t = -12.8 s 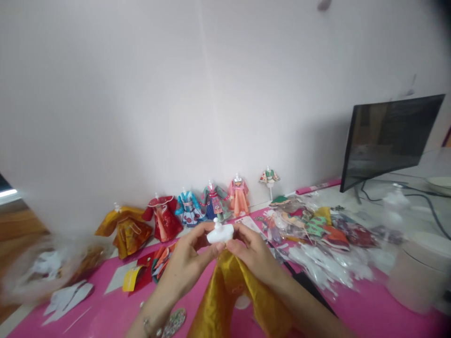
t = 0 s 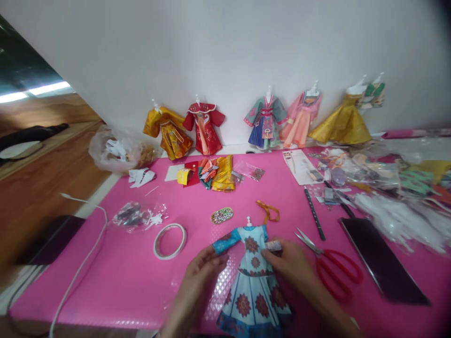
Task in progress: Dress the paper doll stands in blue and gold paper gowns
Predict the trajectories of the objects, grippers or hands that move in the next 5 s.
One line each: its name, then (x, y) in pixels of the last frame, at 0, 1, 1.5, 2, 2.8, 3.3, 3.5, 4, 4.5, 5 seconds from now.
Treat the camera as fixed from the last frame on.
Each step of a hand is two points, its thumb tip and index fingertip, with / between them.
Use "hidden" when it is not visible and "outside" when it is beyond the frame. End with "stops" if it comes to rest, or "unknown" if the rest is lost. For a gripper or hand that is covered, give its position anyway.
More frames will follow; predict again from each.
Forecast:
left hand: (221, 257)/(221, 248) (237, 248)/(235, 259) (234, 243)/(233, 255) (240, 245)/(238, 256) (240, 249)/(255, 245) (252, 254)/(262, 261) (255, 255)/(261, 261) (240, 256)/(256, 250) (241, 255)/(251, 240) (235, 250)/(238, 239)
right hand: (265, 250)/(268, 258) (250, 261)/(245, 259) (247, 265)/(244, 260) (273, 251)/(269, 255) (276, 246)/(276, 250) (271, 242)/(276, 252) (271, 242)/(274, 252) (258, 242)/(255, 248) (252, 243)/(251, 256) (253, 255)/(246, 260)

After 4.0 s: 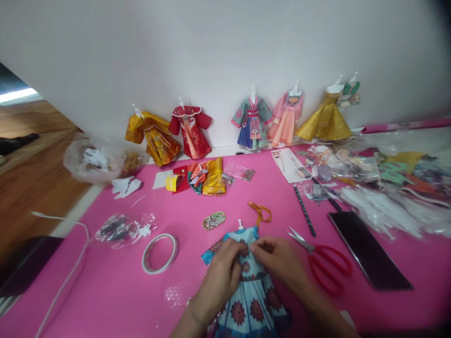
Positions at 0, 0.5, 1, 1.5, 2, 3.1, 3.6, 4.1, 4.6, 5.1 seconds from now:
left hand: (234, 262)/(249, 255) (236, 261)/(244, 244) (229, 256)/(232, 245) (231, 254)/(233, 247) (231, 253)/(227, 247) (236, 252)/(232, 249) (234, 253)/(232, 250) (232, 252)/(228, 250) (236, 251)/(233, 249) (236, 253)/(237, 253)
right hand: (251, 246)/(249, 253) (245, 248)/(245, 261) (248, 260)/(241, 266) (245, 265)/(240, 263) (246, 270)/(236, 258) (247, 263)/(243, 264) (250, 266)/(240, 263) (240, 277)/(238, 262) (251, 270)/(242, 268) (248, 271)/(241, 269)

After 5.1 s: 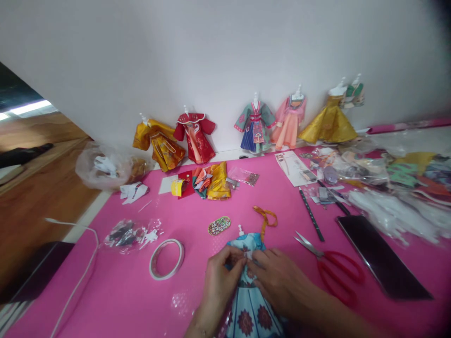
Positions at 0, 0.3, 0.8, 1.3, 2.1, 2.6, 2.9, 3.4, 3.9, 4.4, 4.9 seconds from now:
doll stand in blue floral gown: (248, 288) (248, 287) (248, 287) (250, 287) (251, 286) (251, 287) (252, 285) (252, 285) (250, 295) (262, 304) (271, 289)
left hand: (242, 258)/(244, 259) (240, 255)/(241, 258) (246, 258)/(250, 258) (244, 273)/(255, 273) (245, 259)/(249, 257) (242, 254)/(245, 261) (248, 256)/(240, 261) (242, 255)/(241, 271) (251, 267)/(247, 280) (270, 278)/(262, 265) (252, 251)/(252, 228)

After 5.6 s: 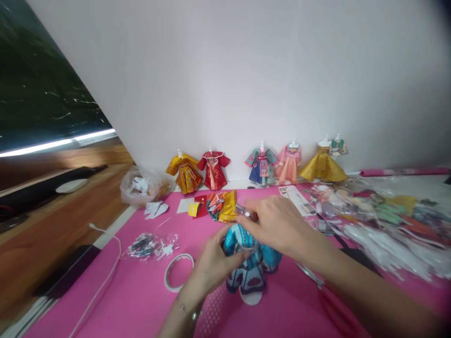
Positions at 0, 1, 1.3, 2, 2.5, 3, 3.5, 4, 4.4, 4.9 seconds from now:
doll stand in blue floral gown: (249, 260) (249, 262) (251, 264) (251, 261) (251, 260) (250, 261) (252, 270) (252, 271) (256, 282) (257, 287)
gold ribbon sash: (270, 236) (270, 236) (270, 236) (270, 236) (270, 236) (270, 236) (271, 240) (306, 249) (298, 293) (298, 301)
left hand: (252, 251)/(247, 230) (250, 259)/(243, 249) (252, 260)/(243, 235) (254, 257)/(243, 233) (248, 259)/(238, 228) (244, 257)/(235, 231) (244, 272)/(238, 239) (250, 267)/(247, 246) (253, 276)/(249, 253) (256, 287)/(249, 243)
right hand: (241, 214)/(250, 221) (255, 257)/(248, 238) (257, 254)/(251, 230) (258, 253)/(245, 228) (263, 244)/(255, 235) (266, 232)/(257, 222) (278, 244)/(279, 247) (298, 241)/(304, 247) (304, 277)/(302, 283) (303, 282)/(307, 291)

